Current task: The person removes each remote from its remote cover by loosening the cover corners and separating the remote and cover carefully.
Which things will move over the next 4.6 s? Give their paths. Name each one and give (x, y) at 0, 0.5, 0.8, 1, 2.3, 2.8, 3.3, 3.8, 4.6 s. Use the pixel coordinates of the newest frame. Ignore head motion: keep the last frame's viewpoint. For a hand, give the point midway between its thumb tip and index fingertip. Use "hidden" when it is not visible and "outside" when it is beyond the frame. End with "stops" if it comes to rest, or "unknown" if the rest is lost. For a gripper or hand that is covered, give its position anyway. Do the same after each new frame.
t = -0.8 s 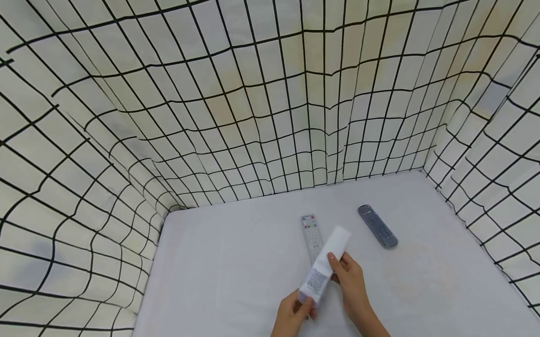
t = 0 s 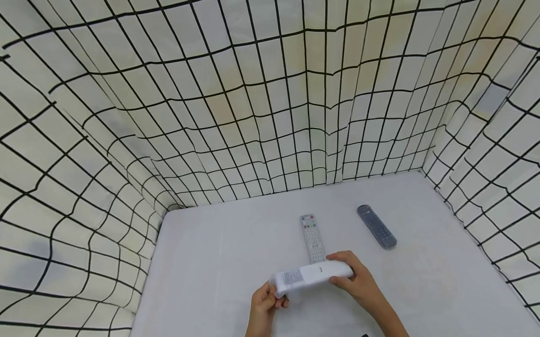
white remote control: (314, 274) (313, 287) (315, 294) (315, 297) (316, 314) (311, 315) (311, 307) (315, 313) (299, 318)
translucent silicone remote cover: (289, 280) (289, 290) (290, 300) (289, 300) (300, 311) (292, 308) (294, 298) (297, 287) (282, 295)
left hand: (270, 287) (265, 285) (266, 280) (268, 281) (279, 289) (270, 286) (276, 277) (274, 280) (260, 282)
right hand: (318, 264) (314, 285) (316, 293) (314, 296) (302, 319) (297, 318) (297, 308) (296, 297) (287, 311)

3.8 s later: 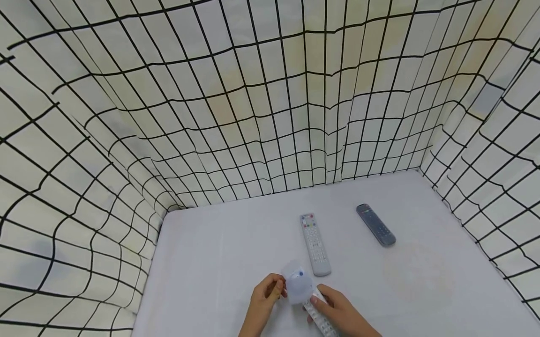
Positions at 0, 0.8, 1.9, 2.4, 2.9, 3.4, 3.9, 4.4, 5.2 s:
white remote control: (316, 311) (301, 316) (308, 317) (301, 323) (300, 319) (298, 316) (298, 315) (300, 323) (303, 322)
translucent silicone remote cover: (298, 286) (283, 294) (287, 294) (283, 310) (282, 302) (275, 297) (272, 295) (248, 272) (251, 252)
left hand: (275, 279) (261, 281) (267, 282) (275, 284) (266, 278) (258, 273) (250, 271) (223, 261) (229, 254)
right hand: (297, 295) (288, 309) (296, 313) (293, 320) (290, 318) (290, 319) (290, 320) (294, 330) (293, 327)

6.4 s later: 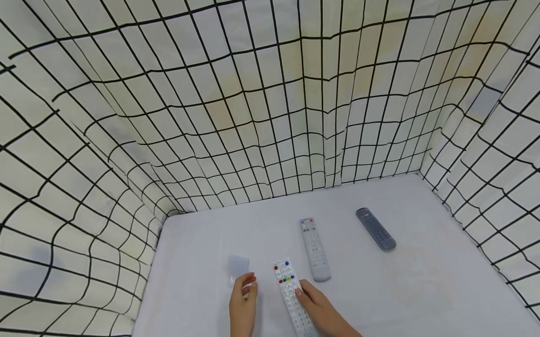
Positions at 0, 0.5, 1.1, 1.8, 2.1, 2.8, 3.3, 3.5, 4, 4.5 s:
white remote control: (294, 298) (290, 287) (287, 284) (286, 278) (285, 277) (282, 267) (284, 274) stops
left hand: (244, 275) (263, 274) (263, 268) (262, 266) (263, 266) (274, 261) (293, 254) (298, 252) (311, 250) (333, 248)
right hand: (282, 286) (277, 276) (280, 270) (277, 267) (277, 267) (287, 261) (316, 249) (329, 247) (356, 243) (373, 239)

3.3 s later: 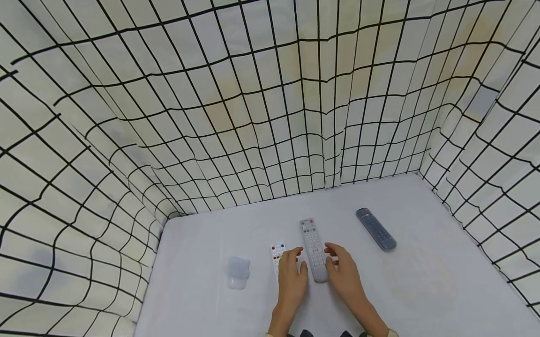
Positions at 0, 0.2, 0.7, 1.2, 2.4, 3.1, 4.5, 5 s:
black remote in a translucent cover: (376, 229) (376, 229) (376, 229) (376, 229) (376, 228) (376, 228) (342, 234) (331, 242)
left hand: (293, 254) (298, 253) (311, 250) (333, 249) (356, 234) (358, 235) (325, 230) (315, 240)
right hand: (316, 250) (329, 248) (356, 243) (373, 239) (377, 235) (372, 234) (335, 241) (332, 249)

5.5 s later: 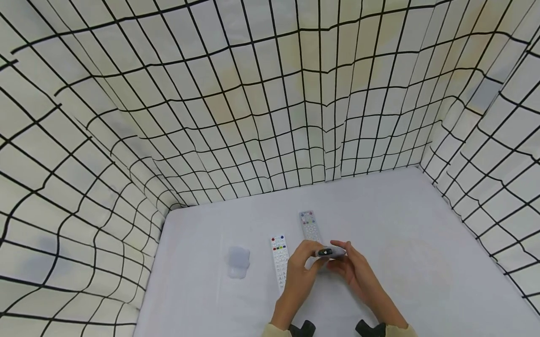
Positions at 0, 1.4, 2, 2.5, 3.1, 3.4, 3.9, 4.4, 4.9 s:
black remote in a translucent cover: (329, 253) (322, 281) (321, 286) (321, 276) (320, 279) (320, 279) (317, 283) (312, 289) (310, 287)
left hand: (317, 253) (311, 275) (311, 281) (311, 272) (310, 275) (311, 276) (304, 282) (298, 286) (298, 280)
right hand: (327, 242) (317, 248) (320, 255) (315, 251) (315, 253) (320, 257) (319, 256) (312, 259) (313, 265)

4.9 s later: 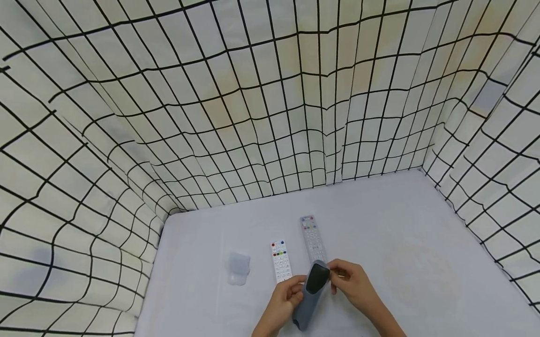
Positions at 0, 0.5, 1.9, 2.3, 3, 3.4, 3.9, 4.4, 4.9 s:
black remote in a translucent cover: (311, 295) (310, 293) (317, 301) (315, 293) (319, 299) (323, 305) (328, 290) (339, 273) (340, 278)
left hand: (299, 287) (298, 283) (305, 292) (301, 284) (308, 291) (310, 300) (314, 286) (323, 274) (321, 271)
right hand: (314, 272) (311, 273) (309, 279) (315, 271) (321, 276) (316, 279) (323, 269) (333, 268) (336, 271)

